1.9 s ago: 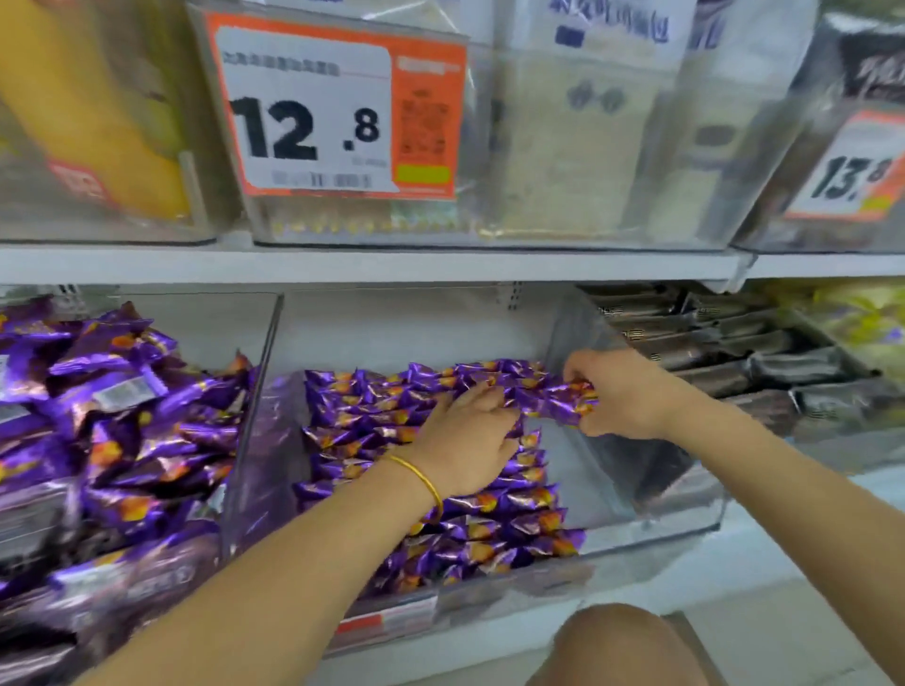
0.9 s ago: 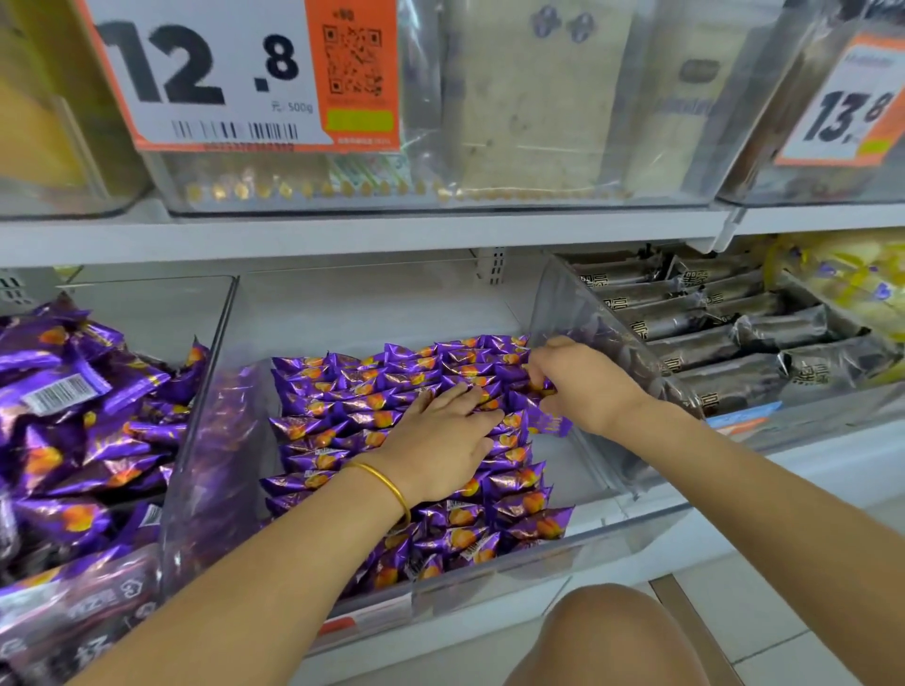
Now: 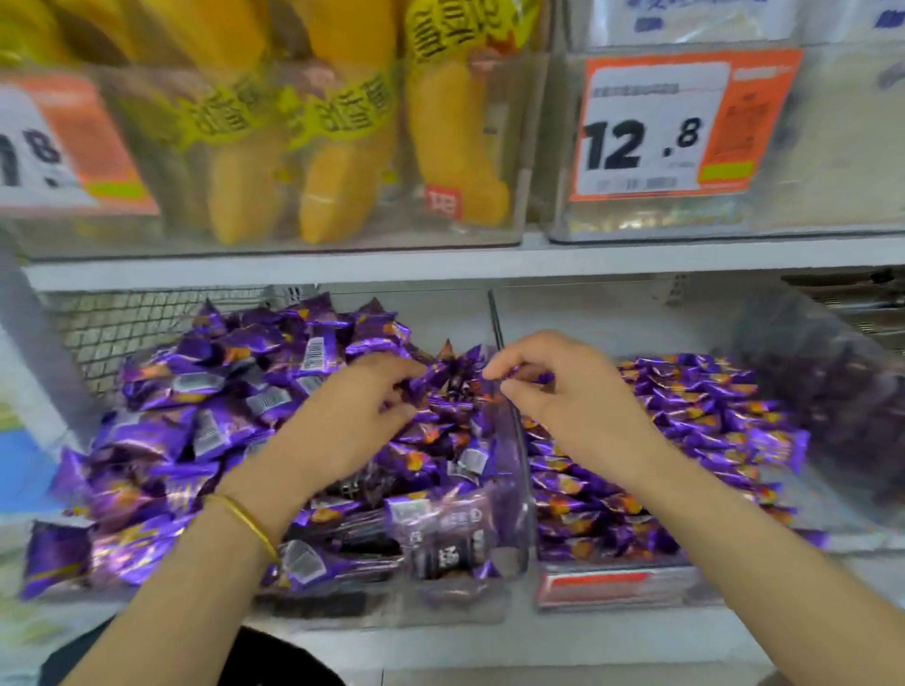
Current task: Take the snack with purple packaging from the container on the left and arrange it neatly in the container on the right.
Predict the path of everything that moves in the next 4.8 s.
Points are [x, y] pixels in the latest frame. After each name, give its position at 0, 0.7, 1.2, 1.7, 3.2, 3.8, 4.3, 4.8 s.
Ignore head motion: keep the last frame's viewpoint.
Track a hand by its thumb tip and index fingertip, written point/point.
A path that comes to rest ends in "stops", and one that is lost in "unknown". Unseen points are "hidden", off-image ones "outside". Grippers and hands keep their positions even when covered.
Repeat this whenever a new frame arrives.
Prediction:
bunch of purple snack packets: hidden [448, 402] [420, 394] [448, 380] [368, 389] [378, 371] [398, 388] [608, 387]
left hand: [413, 405]/[428, 362] [423, 392]/[441, 386] [402, 366]/[417, 354] [417, 369]/[440, 356] [345, 347]/[376, 335] [337, 337]/[370, 339] [414, 406]/[412, 354] [621, 427]/[597, 302]
right hand: [502, 384]/[480, 377] [491, 380]/[465, 354] [475, 361]/[472, 366] [463, 368]/[459, 324] [387, 399]/[355, 346] [425, 347]/[400, 354] [390, 390]/[408, 361] [603, 463]/[567, 341]

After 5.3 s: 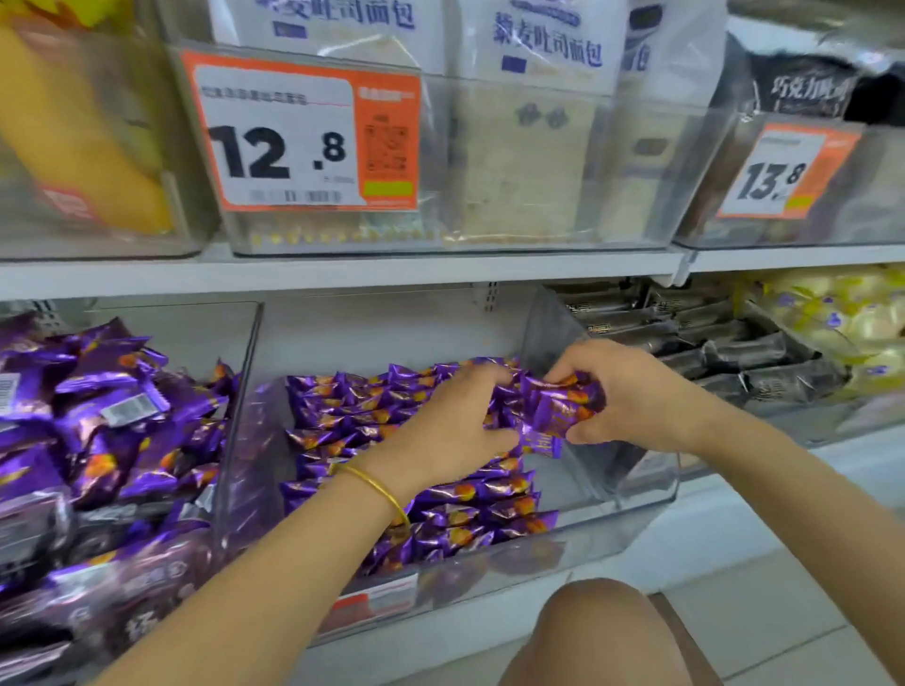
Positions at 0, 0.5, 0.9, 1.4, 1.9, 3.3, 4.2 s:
bunch of purple snack packets: [553, 405] [529, 443] [530, 443] [541, 442] hidden hidden hidden
left hand: [520, 428]/[515, 369] [504, 482]/[519, 445] [507, 482]/[520, 447] [503, 485]/[509, 450] [121, 457]/[152, 432] outside outside
right hand: [564, 438]/[543, 382] [549, 480]/[523, 435] [566, 466]/[525, 421] [577, 465]/[543, 412] [245, 458]/[205, 431] [23, 466]/[32, 459] [83, 351]/[134, 361]

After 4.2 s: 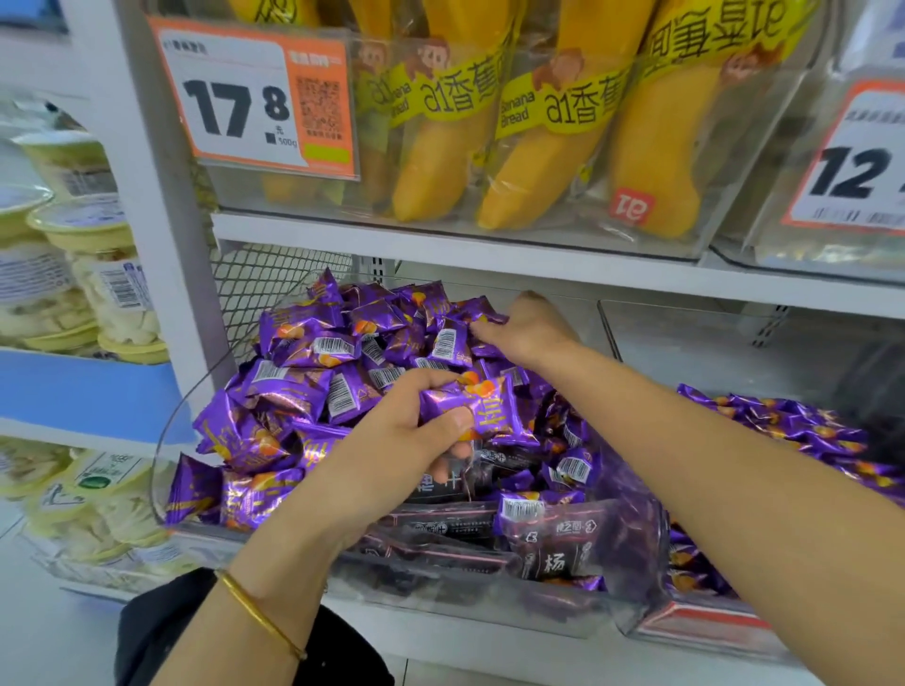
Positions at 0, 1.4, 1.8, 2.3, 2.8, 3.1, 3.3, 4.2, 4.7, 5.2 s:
bunch of purple snack packets: [478, 407] outside outside outside outside outside outside outside outside hidden
purple snack packet: hidden hidden hidden hidden hidden hidden hidden [600, 380] outside outside
left hand: [462, 408]/[462, 378] outside/[883, 380] outside outside outside [809, 471]/[847, 460] [560, 393]/[599, 385] [604, 386]/[628, 375] outside outside
right hand: [471, 318]/[506, 334] outside outside outside outside [837, 486]/[832, 466] [646, 419]/[632, 408] [633, 363]/[641, 418] outside outside

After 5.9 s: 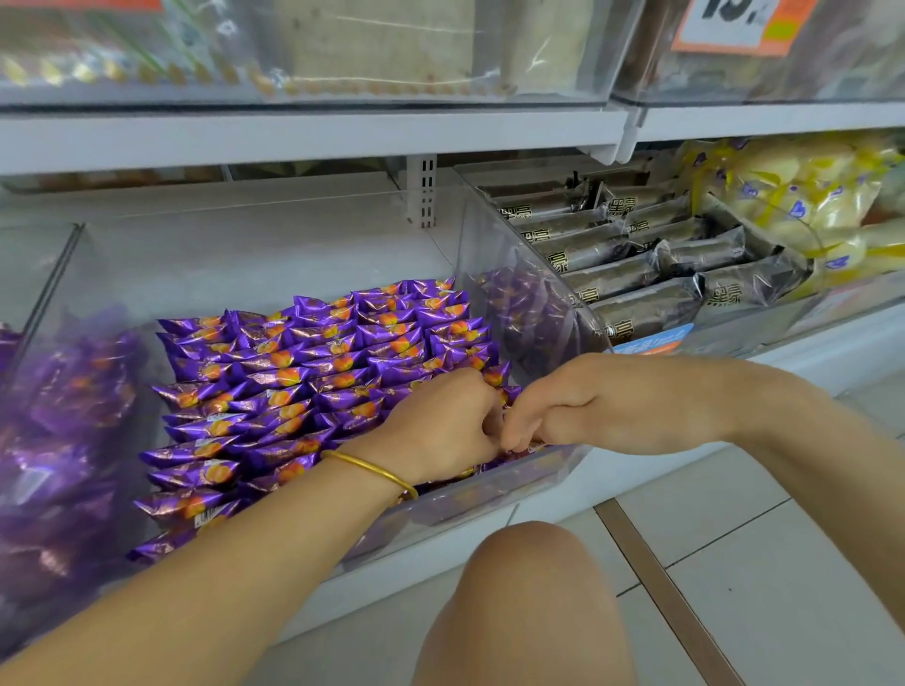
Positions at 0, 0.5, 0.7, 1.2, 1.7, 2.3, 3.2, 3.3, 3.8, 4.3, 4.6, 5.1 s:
purple snack packet: [512, 441] [513, 446] [517, 445] [502, 448] [493, 447] [513, 444] hidden hidden hidden hidden hidden hidden
left hand: [503, 436]/[497, 431] [500, 429]/[497, 425] [498, 423]/[497, 422] [506, 427]/[506, 434] [457, 417]/[482, 393] [430, 406]/[432, 358] outside/[25, 298] outside outside outside outside outside
right hand: [512, 422]/[510, 445] [504, 433]/[510, 446] [499, 434]/[501, 443] [511, 434]/[503, 469] [511, 423]/[489, 440] [487, 376]/[469, 370] [231, 338]/[154, 305] [49, 391]/outside outside outside outside outside

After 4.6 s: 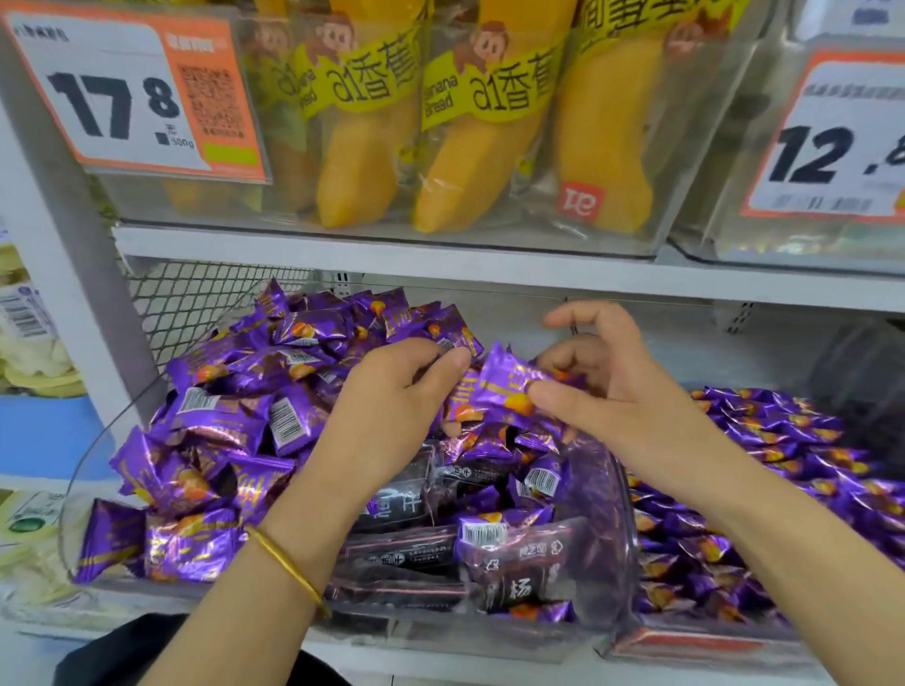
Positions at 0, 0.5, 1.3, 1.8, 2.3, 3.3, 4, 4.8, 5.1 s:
bunch of purple snack packets: [509, 386] [537, 380] [569, 370] [566, 374] [650, 371] [598, 374] [596, 376] [610, 371] [610, 371]
bunch of purple snack packets: hidden hidden hidden hidden hidden hidden hidden [505, 417] [519, 368]
left hand: [465, 345]/[433, 392] [523, 378]/[522, 375] [474, 396]/[488, 393] [514, 374]/[525, 333] [576, 407]/[604, 369] [581, 407]/[608, 376] [520, 362]/[539, 337] [505, 443]/[518, 398] [537, 358]/[518, 348]
right hand: [526, 388]/[535, 335] [540, 408]/[514, 335] [581, 392]/[567, 357] [638, 420]/[579, 366] [644, 385]/[642, 360] [586, 386]/[591, 353] [583, 402]/[617, 347] [617, 378]/[623, 331] [610, 383]/[614, 335]

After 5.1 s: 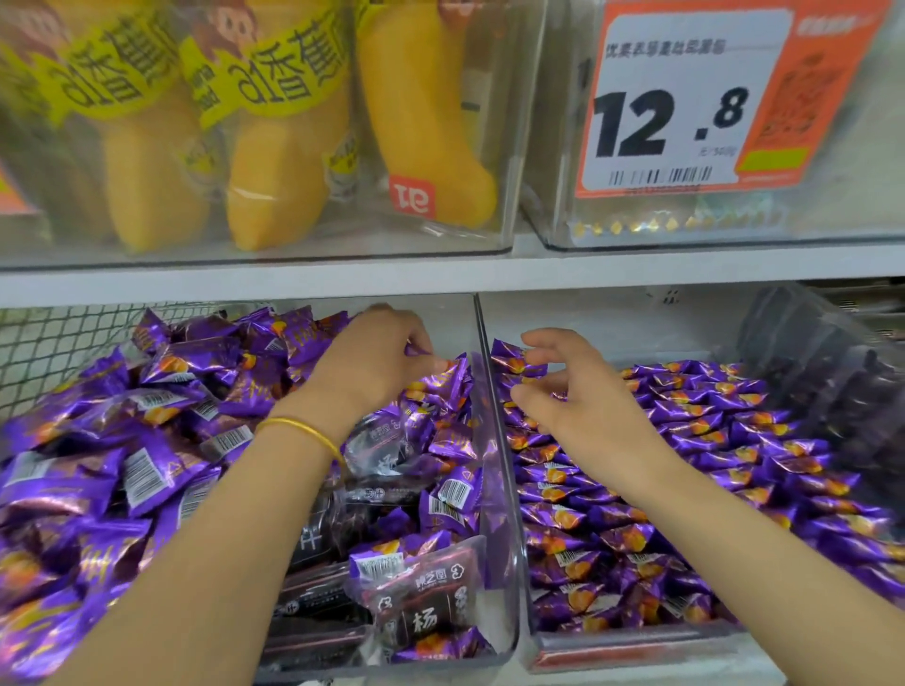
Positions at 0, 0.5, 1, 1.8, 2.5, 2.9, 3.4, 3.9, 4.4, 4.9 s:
bunch of purple snack packets: [424, 375] [442, 380] [440, 392] [521, 352] [535, 422] [531, 412] [530, 415] hidden hidden hidden
bunch of purple snack packets: hidden hidden hidden hidden [456, 445] [453, 448] [444, 444] [437, 401] [434, 402] [463, 385]
left hand: [445, 361]/[427, 352] [445, 399]/[439, 360] [440, 405]/[445, 368] [474, 387]/[473, 370] [442, 462]/[468, 408] [441, 458]/[464, 416] [435, 437]/[448, 412] [416, 404]/[438, 379] [415, 392]/[435, 389] [463, 419]/[465, 347]
right hand: [514, 380]/[517, 329] [518, 379]/[522, 327] [487, 387]/[487, 330] [524, 364]/[539, 321] [535, 452]/[528, 390] [531, 428]/[526, 369] [531, 400]/[542, 342] [475, 399]/[450, 343] [492, 385]/[471, 352] [467, 407]/[485, 324]

